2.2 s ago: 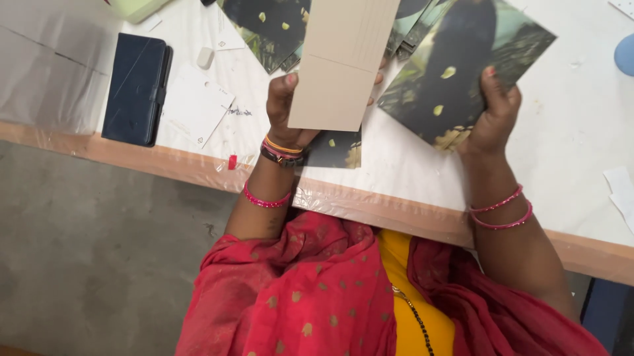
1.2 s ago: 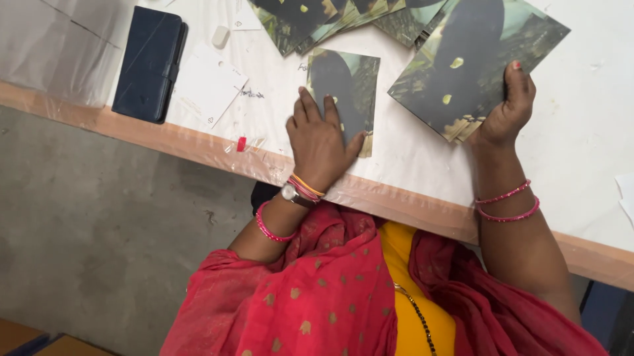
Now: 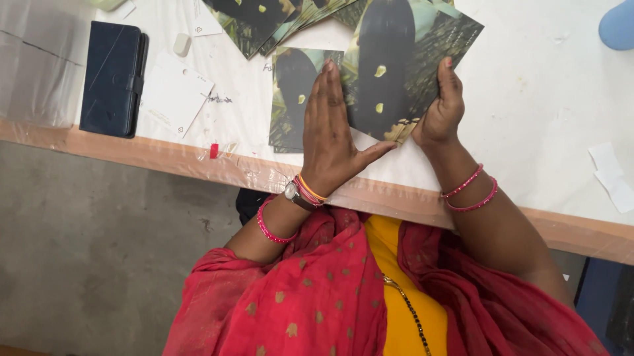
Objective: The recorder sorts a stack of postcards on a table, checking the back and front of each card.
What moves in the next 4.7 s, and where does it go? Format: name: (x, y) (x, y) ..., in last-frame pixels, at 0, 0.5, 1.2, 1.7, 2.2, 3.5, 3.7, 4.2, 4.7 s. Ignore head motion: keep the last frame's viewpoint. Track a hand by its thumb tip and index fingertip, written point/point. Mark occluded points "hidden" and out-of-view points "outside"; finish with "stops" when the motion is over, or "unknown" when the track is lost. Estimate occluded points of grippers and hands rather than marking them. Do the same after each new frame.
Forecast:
bunch of postcards: (404, 64) (403, 73) (410, 71) (427, 38) (410, 63) (409, 83) (403, 84) (452, 54) (441, 50)
postcard: hidden (393, 79) (390, 82) (388, 99) (352, 94) (373, 59) (365, 67) (287, 73) (293, 79)
left hand: (396, 142)/(330, 66) (383, 132)/(332, 64) (338, 105)/(341, 83) (338, 111)/(337, 97) (307, 93)/(304, 84) (382, 108)/(328, 38) (372, 106)/(331, 40) (233, 95)/(311, 55) (332, 124)/(292, 75)
right hand: (453, 61)/(428, 54) (444, 72)/(430, 70) (443, 58)/(421, 63) (446, 61)/(426, 64) (443, 56)/(427, 66) (403, 74)/(397, 73) (412, 72)/(405, 68) (481, 44)/(478, 37) (472, 46)/(476, 33)

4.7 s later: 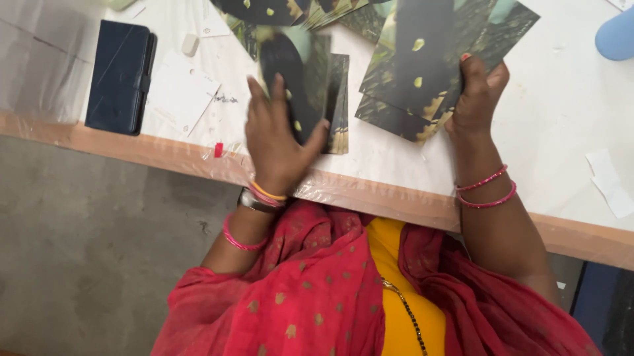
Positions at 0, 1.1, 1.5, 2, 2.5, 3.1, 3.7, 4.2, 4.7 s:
bunch of postcards: (438, 59) (405, 82) (410, 81) (405, 86) (396, 92) stops
postcard: (295, 84) (292, 109) stops
postcard: (431, 59) (357, 87) (356, 91) (363, 95) (361, 117) stops
left hand: (332, 129)/(294, 80) (331, 98)/(329, 89) (331, 102)/(329, 95) (341, 105)/(330, 92) (323, 70)/(317, 85) (314, 78)/(317, 93) (321, 89)/(325, 69) (319, 91)/(328, 77) (304, 81)/(322, 79)
right hand: (467, 56)/(471, 43) (418, 79)/(410, 68) (424, 77)/(416, 66) (410, 81)/(405, 72) (392, 94)/(388, 83) (391, 97)/(387, 85) (397, 91)/(391, 81) stops

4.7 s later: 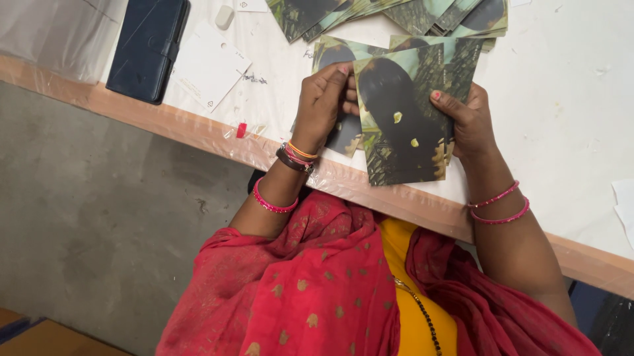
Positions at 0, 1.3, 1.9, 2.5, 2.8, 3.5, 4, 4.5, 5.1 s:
bunch of postcards: (436, 94) (428, 103) (426, 104) (433, 110) (435, 113) (414, 123) (430, 108) (434, 102) (440, 98)
postcard: (401, 115) (397, 102) (335, 66) (374, 78) (340, 88) stops
postcard: hidden hidden (412, 116) (421, 124) (428, 130) (406, 136) (415, 122) (419, 116) (416, 111)
left hand: (344, 67)/(361, 68) (365, 86)/(352, 80) (299, 57)/(290, 56) (349, 64)/(343, 30) (382, 76)/(394, 52) (416, 83)/(375, 58) (366, 80)/(366, 73) (383, 109)/(373, 60) (373, 99)/(376, 81)
right hand: (436, 95)/(430, 85) (438, 86)/(428, 85) (458, 75)/(442, 78) (476, 78)/(458, 84) (467, 78)/(454, 84) (424, 96)/(417, 90) (454, 75)/(446, 78) (458, 72)/(451, 73) (472, 70)/(461, 71)

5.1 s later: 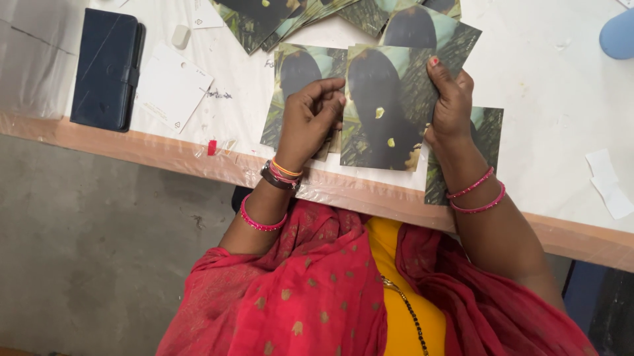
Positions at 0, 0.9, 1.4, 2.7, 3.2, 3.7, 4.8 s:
bunch of postcards: (408, 91) (407, 95) (426, 80) (452, 69) (442, 73) (440, 70) (428, 83)
postcard: (386, 107) (364, 107) (387, 86) (363, 70) (310, 99) (310, 83) (306, 96)
postcard: hidden hidden hidden (437, 78) (426, 83) (424, 80) (377, 64)
left hand: (343, 101)/(343, 82) (328, 69)/(325, 95) (348, 111)/(349, 84) (329, 94)/(330, 85) (314, 86)/(331, 80) (290, 81)/(311, 90) (389, 112)/(344, 39)
right hand: (435, 60)/(425, 63) (424, 66)/(430, 63) (451, 46)/(451, 45) (483, 39)/(473, 36) (481, 39)/(474, 35) (483, 35)/(476, 37) (448, 57)/(449, 42)

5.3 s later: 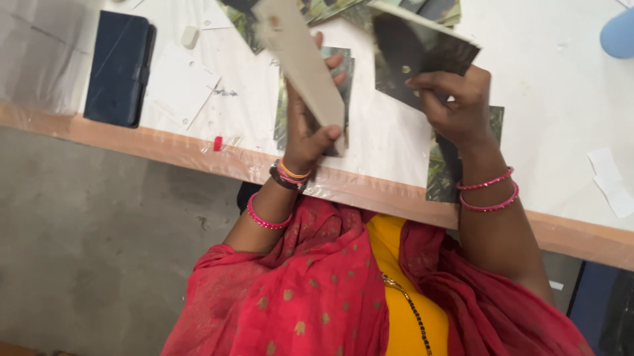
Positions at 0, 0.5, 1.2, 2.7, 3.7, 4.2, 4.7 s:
bunch of postcards: (421, 54) (436, 51) (415, 83) (437, 117) (427, 116) (400, 103) hidden
pile of postcards: (312, 101) (312, 101) (312, 101) (312, 101) (322, 82) (377, 94) (384, 98)
postcard: (302, 71) (386, 66) (393, 74) (322, 83) (324, 80) (375, 93) (381, 94)
left hand: (345, 130)/(305, 48) (398, 134)/(360, 53) (387, 108)/(375, 60) (337, 141)/(309, 85) (346, 112)/(311, 50) (386, 127)/(352, 62) (391, 125)/(363, 64)
right hand: (422, 81)/(411, 80) (398, 106)/(407, 72) (378, 131)/(395, 98) (460, 120)/(460, 131) (422, 119)/(483, 73) (408, 105)/(444, 76) (412, 125)/(427, 95)

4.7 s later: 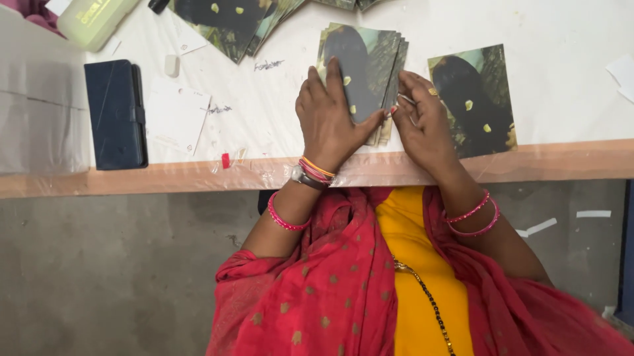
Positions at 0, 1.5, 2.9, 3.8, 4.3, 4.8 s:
pile of postcards: (361, 84) (352, 114) stops
small stack of postcards: hidden (383, 38) (397, 57) (421, 44) (435, 39) (402, 48)
postcard: hidden hidden (346, 44) (357, 45) (377, 35) (325, 44)
left hand: (375, 109)/(330, 56) (390, 96)/(364, 11) (329, 62)/(326, 15) (312, 34)/(335, 37) (331, 63)/(346, 41) (293, 45)/(285, 82)
right hand: (396, 104)/(404, 69) (397, 64)/(389, 14) (414, 40)/(401, 47) (400, 49)/(413, 30) (413, 41)/(430, 20) (407, 37)/(405, 29)

